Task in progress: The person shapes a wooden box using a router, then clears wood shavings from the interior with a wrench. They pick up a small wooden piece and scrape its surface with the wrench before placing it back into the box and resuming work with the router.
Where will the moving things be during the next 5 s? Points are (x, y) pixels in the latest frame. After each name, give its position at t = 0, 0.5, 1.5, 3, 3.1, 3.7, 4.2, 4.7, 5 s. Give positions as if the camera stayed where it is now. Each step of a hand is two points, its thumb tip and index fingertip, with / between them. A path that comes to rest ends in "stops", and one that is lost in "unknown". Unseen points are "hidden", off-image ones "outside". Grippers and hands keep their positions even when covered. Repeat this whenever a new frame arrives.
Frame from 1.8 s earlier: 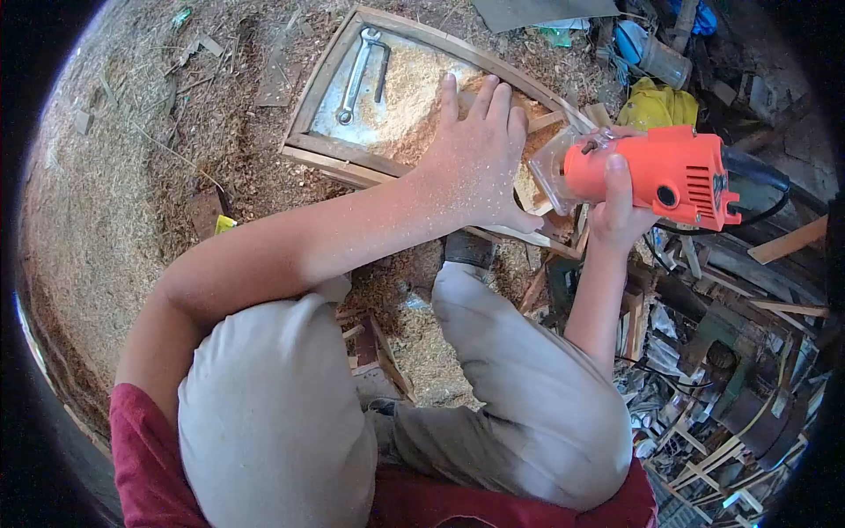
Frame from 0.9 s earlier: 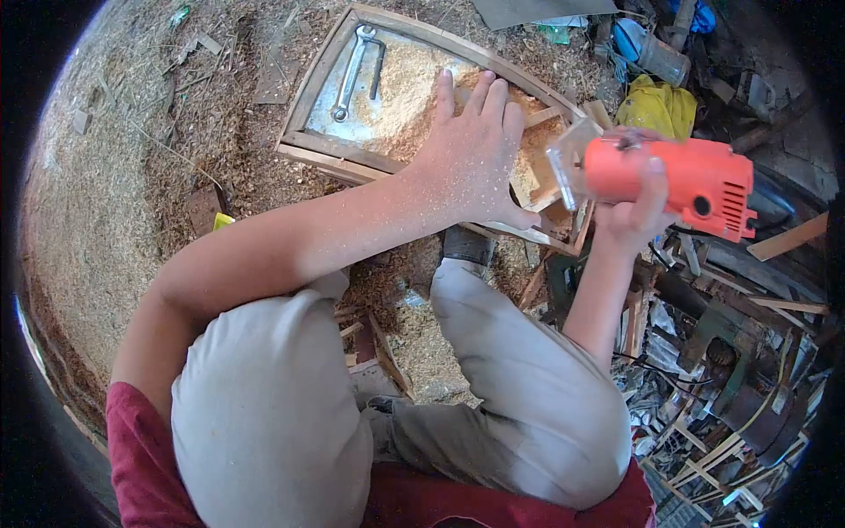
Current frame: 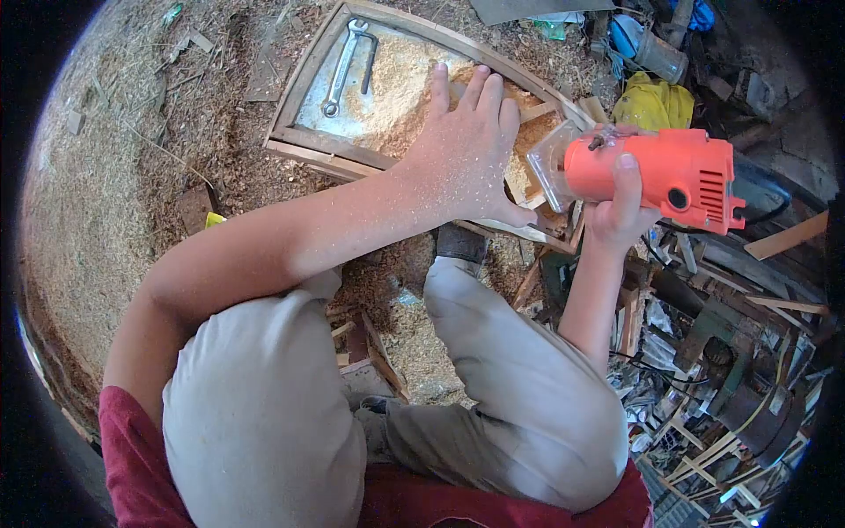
orange trim router: (648, 173) (642, 169) (644, 172) (653, 157) (655, 161) (651, 173) (648, 177) (700, 194) (681, 184)
right hand: (623, 156)/(654, 130) (604, 151)/(641, 125) (605, 154)/(638, 132) (621, 137)/(656, 117) (623, 141)/(657, 123) (619, 152)/(654, 136) (615, 158)/(652, 138) (701, 179)/(707, 158) (681, 176)/(686, 150)

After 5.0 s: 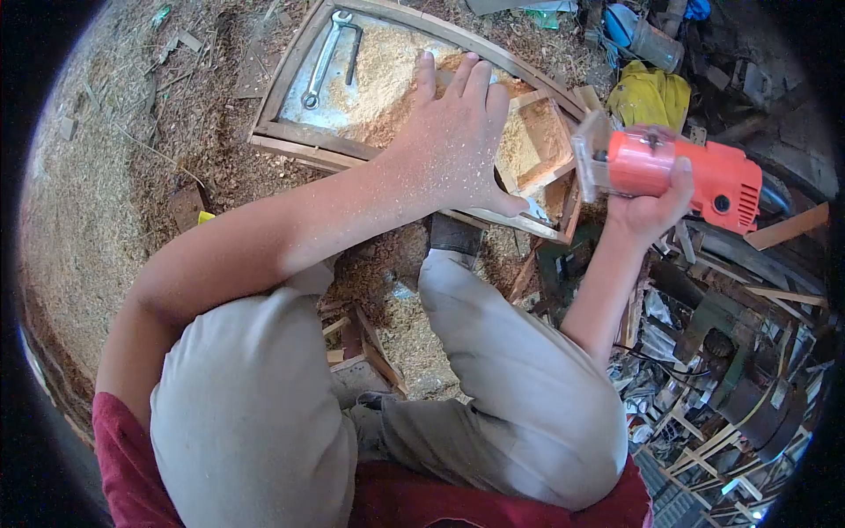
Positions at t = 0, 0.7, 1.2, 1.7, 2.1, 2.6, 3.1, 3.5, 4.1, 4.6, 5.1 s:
orange trim router: (679, 172) (643, 151) (639, 141) (640, 129) (647, 145) (645, 136) (635, 124) (643, 134) (663, 170) (642, 158) (637, 152)
right hand: (678, 162)/(683, 137) (609, 136)/(639, 107) (601, 126)/(640, 99) (608, 108)/(651, 91) (613, 122)/(656, 102) (611, 116)/(654, 97) (602, 100)/(647, 82) (607, 111)/(648, 90) (654, 157)/(675, 126) (609, 144)/(643, 113) (603, 136)/(636, 105)

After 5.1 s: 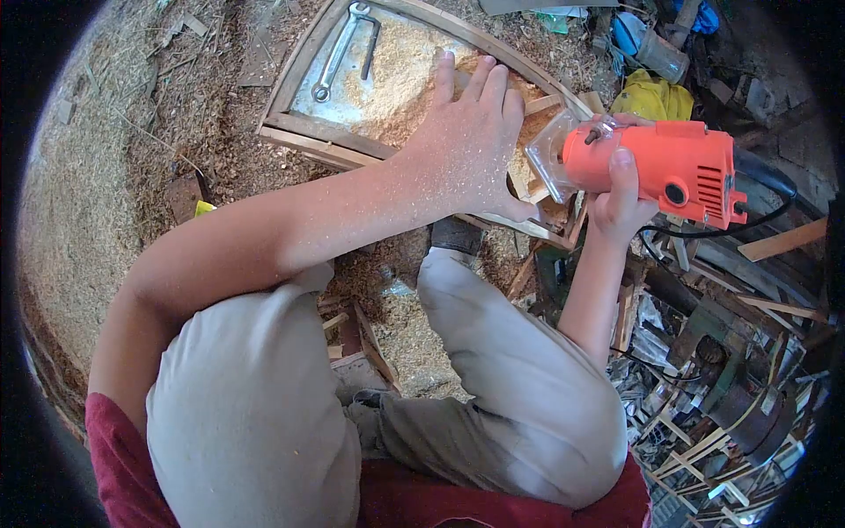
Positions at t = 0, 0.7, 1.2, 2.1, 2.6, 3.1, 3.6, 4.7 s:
orange trim router: (648, 165) (650, 154) (648, 165) (660, 185) (686, 183) (655, 173) (653, 174) (650, 166)
right hand: (618, 148)/(650, 119) (620, 138)/(653, 111) (619, 149)/(649, 124) (645, 173)/(664, 144) (689, 176)/(687, 142) (630, 158)/(657, 125) (625, 157)/(657, 128) (622, 149)/(650, 123)

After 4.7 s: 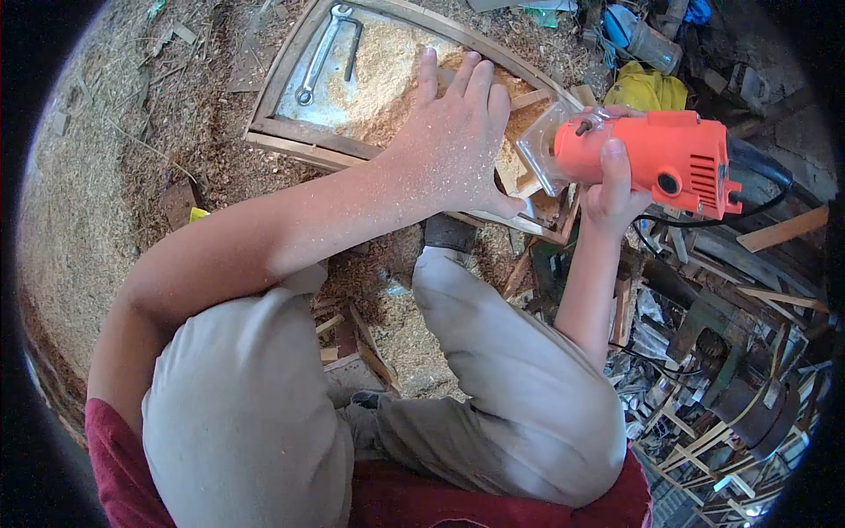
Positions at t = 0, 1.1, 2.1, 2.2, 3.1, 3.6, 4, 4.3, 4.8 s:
orange trim router: (640, 156) (642, 147) (646, 150) (647, 149) (646, 151) (644, 159) (644, 152) (645, 149) (662, 158)
right hand: (610, 139)/(639, 112) (606, 129)/(643, 107) (612, 134)/(656, 113) (613, 130)/(659, 112) (610, 134)/(648, 112) (607, 142)/(648, 120) (607, 136)/(652, 113) (608, 131)/(655, 110) (651, 145)/(668, 113)

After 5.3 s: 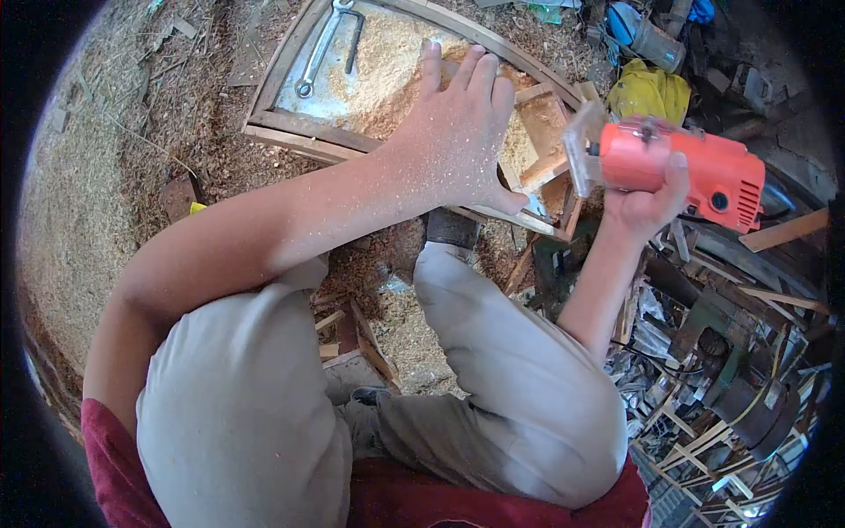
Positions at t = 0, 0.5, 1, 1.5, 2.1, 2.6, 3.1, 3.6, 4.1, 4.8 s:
orange trim router: (676, 166) (652, 167) (666, 174) (693, 187) (704, 232) (682, 216) (641, 205) (623, 201) (619, 190) (614, 193)
small wooden box: (524, 136) (519, 135) (517, 136) (527, 137) (531, 131) (523, 136) (501, 135) (498, 135) (495, 133) (491, 132)
left hand: (512, 191)/(487, 83) (509, 190)/(485, 87) (509, 191)/(482, 85) (508, 189)/(501, 87) (467, 151)/(545, 79) (486, 182)/(536, 77) (472, 181)/(518, 72) (464, 169)/(518, 72) (465, 173)/(508, 74) (461, 169)/(506, 70)
right hand: (674, 157)/(680, 128) (624, 151)/(657, 118) (651, 162)/(678, 123) (710, 187)/(697, 143) (723, 241)/(715, 192) (682, 223)/(683, 161) (596, 206)/(626, 142) (579, 197)/(617, 139) (571, 181)/(613, 124) (560, 185)/(604, 126)

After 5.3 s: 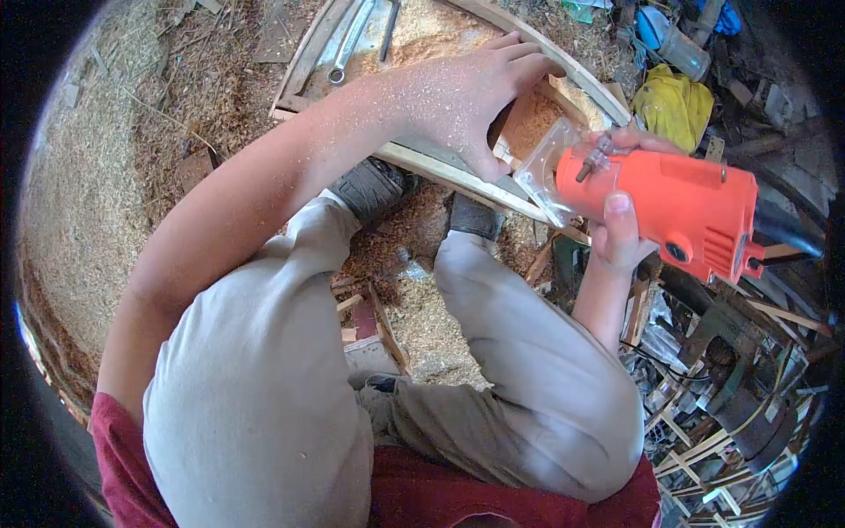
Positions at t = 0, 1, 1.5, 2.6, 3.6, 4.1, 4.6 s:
orange trim router: (652, 201) (733, 247) hidden hidden (711, 233) (686, 187) (641, 148)
small wooden box: (533, 125) (562, 140) (562, 140) (562, 140) (577, 155) (658, 136) (647, 157)
left hand: (504, 158)/(556, 69) (533, 139)/(574, 41) unknown
right hand: (606, 188)/(651, 137) (742, 251)/(743, 203) unknown

